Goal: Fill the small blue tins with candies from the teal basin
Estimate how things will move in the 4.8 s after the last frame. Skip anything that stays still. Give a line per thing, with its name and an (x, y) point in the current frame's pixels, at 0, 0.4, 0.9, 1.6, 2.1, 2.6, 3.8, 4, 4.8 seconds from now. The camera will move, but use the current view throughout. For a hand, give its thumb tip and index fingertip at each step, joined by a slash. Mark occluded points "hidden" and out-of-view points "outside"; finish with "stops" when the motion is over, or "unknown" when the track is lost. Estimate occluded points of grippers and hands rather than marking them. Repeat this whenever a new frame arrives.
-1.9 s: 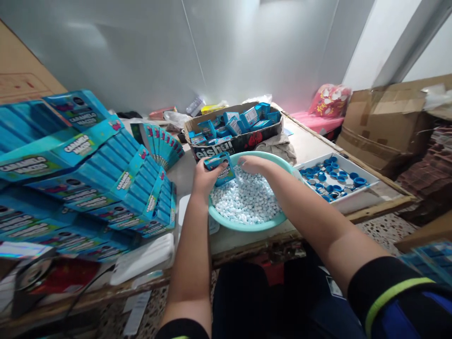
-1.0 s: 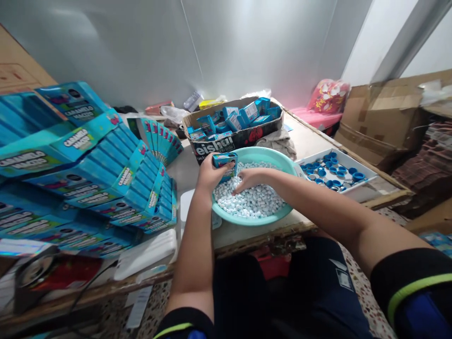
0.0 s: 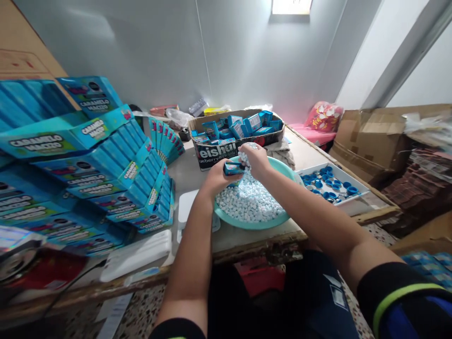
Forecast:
left hand: (243, 177)/(236, 169) (246, 177)/(238, 168) (243, 177)/(236, 163) (242, 175)/(238, 166) (241, 172)/(239, 164) stops
right hand: (239, 147)/(245, 147) (241, 140)/(248, 145) (237, 138)/(245, 148) (243, 136)/(239, 146) (247, 133)/(240, 147) (252, 133)/(242, 151) (239, 154)/(240, 163) (244, 154)/(244, 161) (230, 157)/(238, 166)

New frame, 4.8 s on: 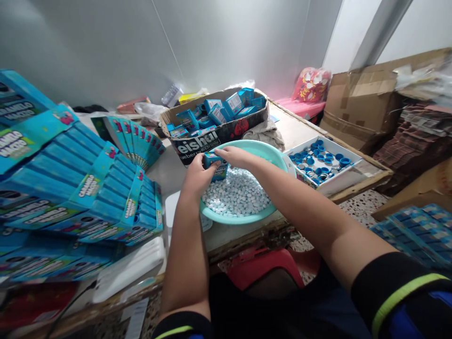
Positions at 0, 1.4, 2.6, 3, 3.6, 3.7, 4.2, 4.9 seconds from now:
small blue candy tin: (216, 166) (174, 203) (174, 203) (174, 203) (174, 203) (174, 203) (170, 195) (218, 169)
left hand: (220, 162)/(213, 160) (167, 206)/(159, 206) unknown
right hand: (209, 149)/(220, 158) (199, 160)/(194, 154) unknown

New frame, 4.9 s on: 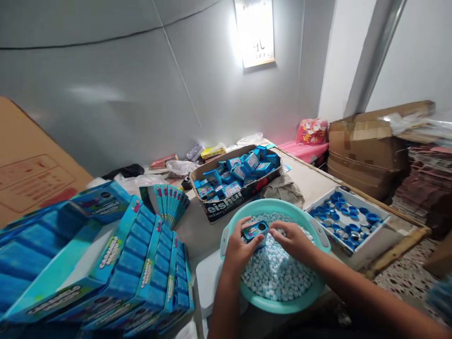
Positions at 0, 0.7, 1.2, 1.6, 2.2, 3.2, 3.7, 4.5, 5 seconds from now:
small blue candy tin: (254, 234) (260, 231) (258, 233) (256, 230) (249, 227) (206, 253) (215, 269) stops
left hand: (262, 234)/(249, 218) (266, 236)/(258, 223) (265, 234)/(257, 226) (263, 234)/(251, 224) (257, 229)/(244, 222) (213, 250)/(192, 254) (192, 291)/(176, 288) (284, 273)/(281, 261) (293, 268)/(294, 269)
right hand: (269, 229)/(269, 236) (264, 197)/(263, 201) (260, 200)/(261, 204) (261, 201)/(263, 206) (251, 212)/(252, 218) (254, 240)/(251, 243) (263, 268)/(255, 261) (267, 234)/(266, 238) unknown

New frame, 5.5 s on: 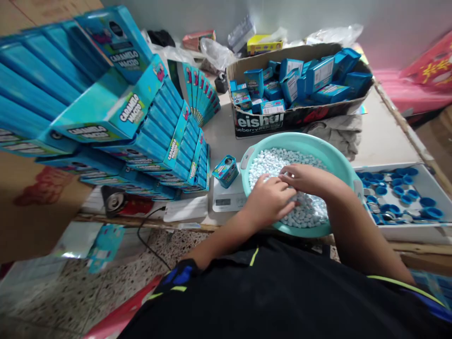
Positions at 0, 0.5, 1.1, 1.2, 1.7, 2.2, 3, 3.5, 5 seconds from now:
small blue candy tin: (226, 171) (224, 168) (254, 156) (254, 158) (253, 153) (249, 156) (251, 161) (247, 162) (227, 170)
left hand: (295, 202)/(293, 193) (231, 172)/(210, 157) (246, 165)/(257, 147) (246, 167)/(259, 149) (245, 162)/(259, 146) (244, 163)/(256, 147) (245, 167)/(258, 150) (240, 167)/(253, 149) (210, 168)/(207, 159)
right hand: (278, 175)/(281, 182) (278, 179)/(279, 179) (278, 178)/(278, 177) (278, 178)/(277, 176) (278, 179)/(278, 175) (278, 179)/(279, 175) (278, 179)/(278, 176) (278, 178)/(278, 176) (285, 187)/(282, 186)

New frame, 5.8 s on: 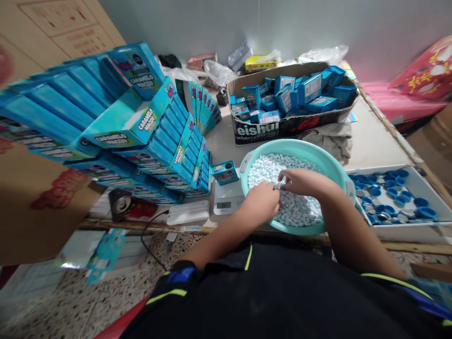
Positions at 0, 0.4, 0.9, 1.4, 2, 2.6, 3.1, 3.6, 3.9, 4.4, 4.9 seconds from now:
left hand: (278, 202)/(277, 196) (270, 193)/(273, 196) (248, 170)/(253, 166) (231, 164)/(232, 161) (241, 170)/(244, 166) (222, 170)/(218, 163) (235, 173)/(231, 162) (282, 195)/(282, 186) (296, 204)/(290, 205) (291, 199)/(290, 201) (226, 161)/(226, 160)

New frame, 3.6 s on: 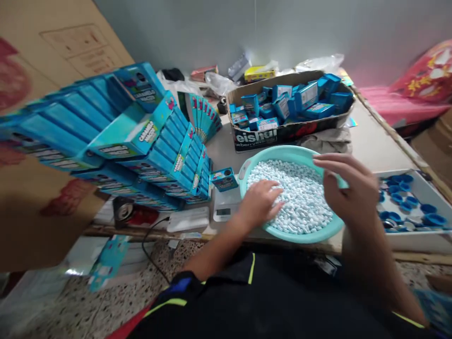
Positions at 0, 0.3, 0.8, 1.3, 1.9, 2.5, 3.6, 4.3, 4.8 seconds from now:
left hand: (282, 202)/(282, 193) (297, 211)/(291, 212) (291, 206)/(291, 208) (226, 168)/(227, 166) (227, 169)/(226, 166) (290, 217)/(292, 208) (283, 209)/(288, 209) (283, 208)/(287, 208) (224, 168)/(224, 167)
right hand: (325, 183)/(310, 174) (312, 176)/(305, 175) (295, 187)/(293, 187) stops

